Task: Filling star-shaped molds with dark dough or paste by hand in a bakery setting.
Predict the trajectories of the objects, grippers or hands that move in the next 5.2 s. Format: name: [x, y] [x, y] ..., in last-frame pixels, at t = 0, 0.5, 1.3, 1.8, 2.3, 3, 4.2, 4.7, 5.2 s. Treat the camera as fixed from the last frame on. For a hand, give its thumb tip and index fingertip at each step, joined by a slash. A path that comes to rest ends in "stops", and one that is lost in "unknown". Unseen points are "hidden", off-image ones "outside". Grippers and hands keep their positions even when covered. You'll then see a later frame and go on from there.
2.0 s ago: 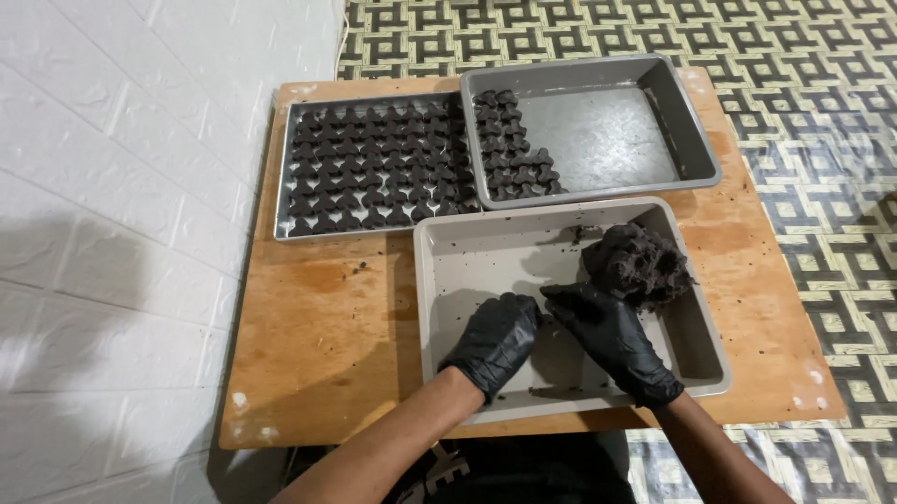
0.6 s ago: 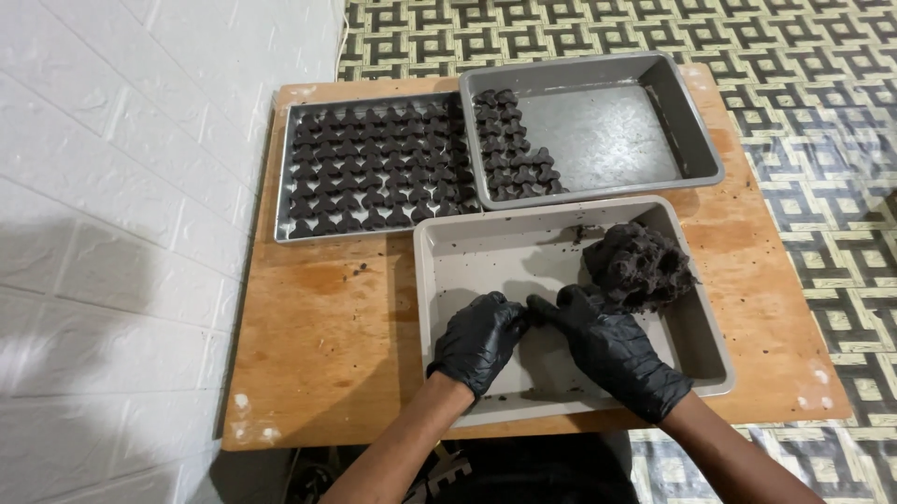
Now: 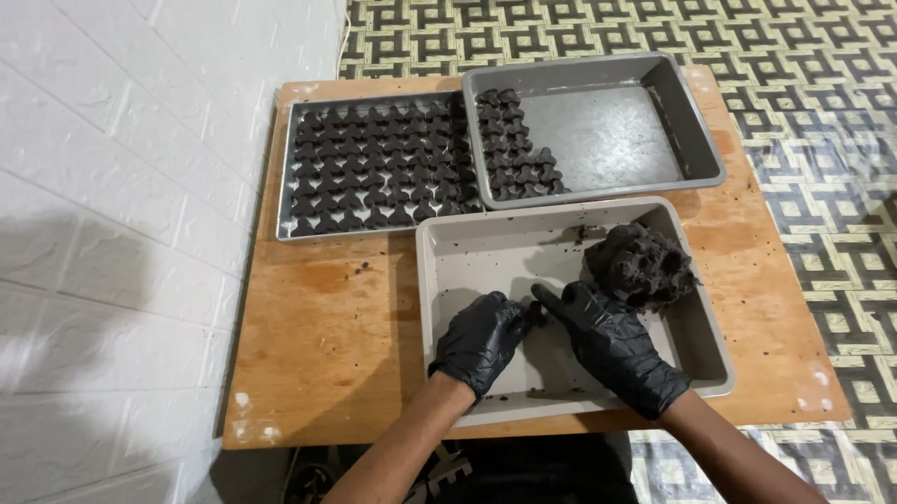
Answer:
left hand: [526, 324]/[521, 320] [534, 320]/[531, 286] [532, 320]/[536, 290] [542, 324]/[532, 305] [536, 326]/[528, 303] [536, 328]/[534, 304] [538, 326]/[523, 316] [539, 324]/[527, 317] [541, 325]/[525, 324]
right hand: [564, 314]/[541, 289] [554, 328]/[550, 307] [535, 313]/[537, 300] [555, 340]/[561, 324] [539, 316]/[540, 303] [559, 333]/[539, 306] [560, 324]/[561, 311] [544, 318]/[547, 299] [553, 317]/[552, 302]

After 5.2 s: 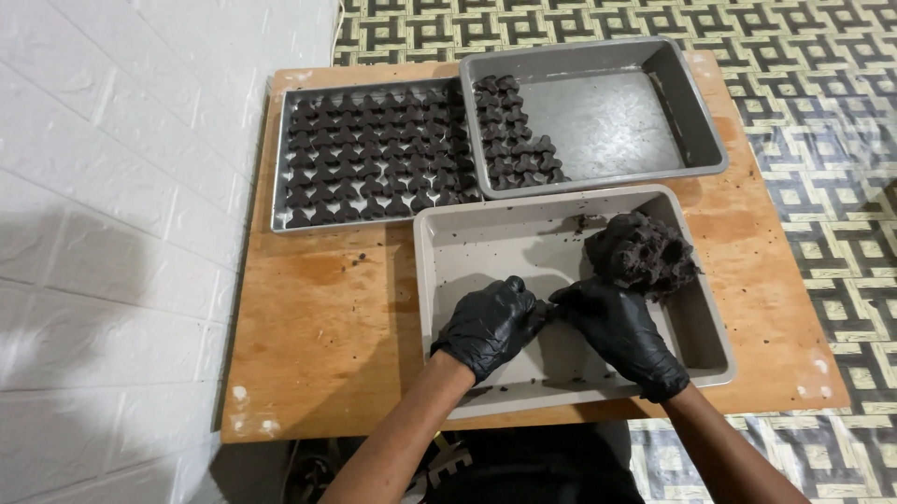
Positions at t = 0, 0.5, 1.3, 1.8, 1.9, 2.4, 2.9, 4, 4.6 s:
left hand: [541, 316]/[525, 315] [535, 321]/[525, 311] [544, 321]/[545, 282] [550, 321]/[541, 281] [550, 320]/[541, 282] [550, 321]/[543, 287] [538, 320]/[534, 280] [530, 318]/[536, 281] [528, 328]/[531, 272]
right hand: [553, 308]/[552, 293] [572, 331]/[551, 308] [566, 329]/[560, 319] [548, 322]/[542, 305] [545, 325]/[540, 311] [565, 337]/[556, 312] [568, 330]/[550, 308] [575, 319]/[527, 304] [561, 319]/[520, 301]

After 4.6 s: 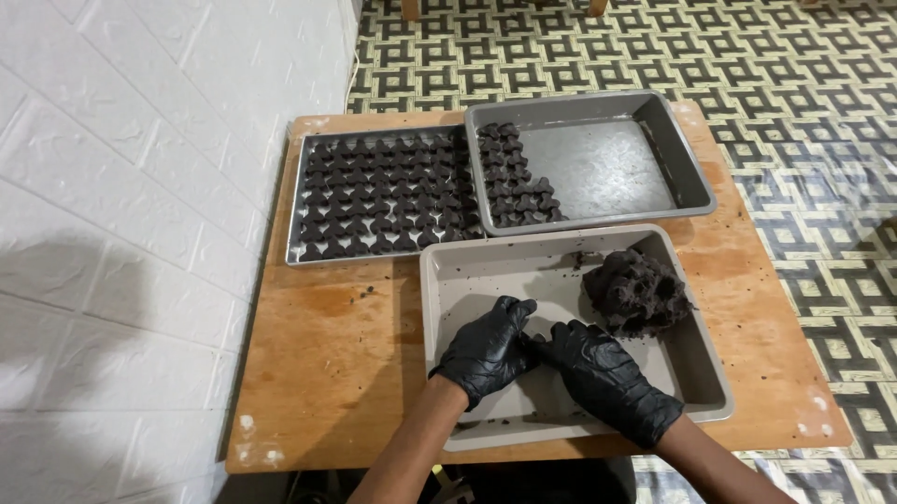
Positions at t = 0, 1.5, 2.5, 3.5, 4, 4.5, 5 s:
left hand: [529, 360]/[532, 305] [544, 357]/[540, 318] [538, 357]/[538, 320] [526, 356]/[520, 350] [530, 354]/[526, 342] stops
right hand: [561, 351]/[521, 334] [585, 370]/[562, 344] [546, 352]/[553, 332] [539, 356]/[535, 322] [538, 354]/[534, 323] [540, 353]/[534, 326] [544, 352]/[540, 332]

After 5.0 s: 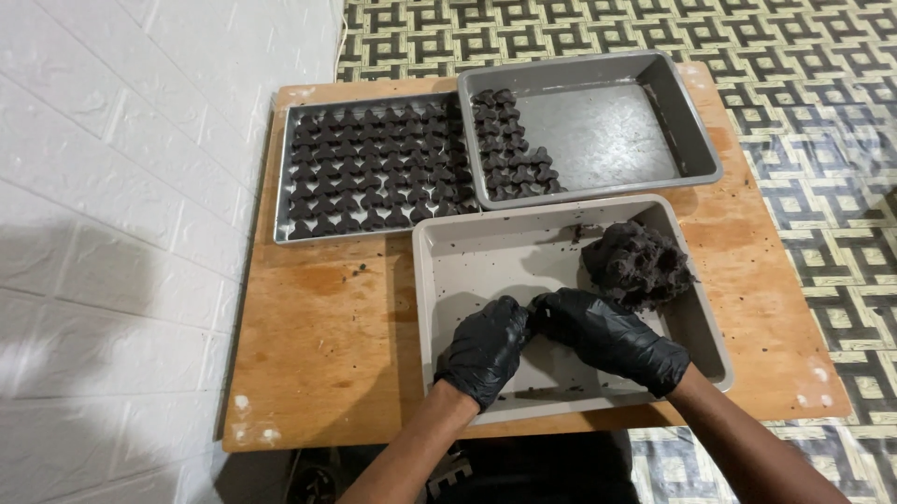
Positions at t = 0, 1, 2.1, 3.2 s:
small metal cookie cutter: [531, 316] [498, 283] stops
small shaped piece of dark dough: hidden hidden [581, 141] [536, 133]
left hand: [528, 332]/[522, 313] [501, 289]/[488, 283] [495, 290]/[492, 280] [491, 286]/[488, 274]
right hand: [538, 330]/[534, 310] [526, 339]/[529, 313] [574, 156]/[562, 141] [552, 126]/[526, 129]

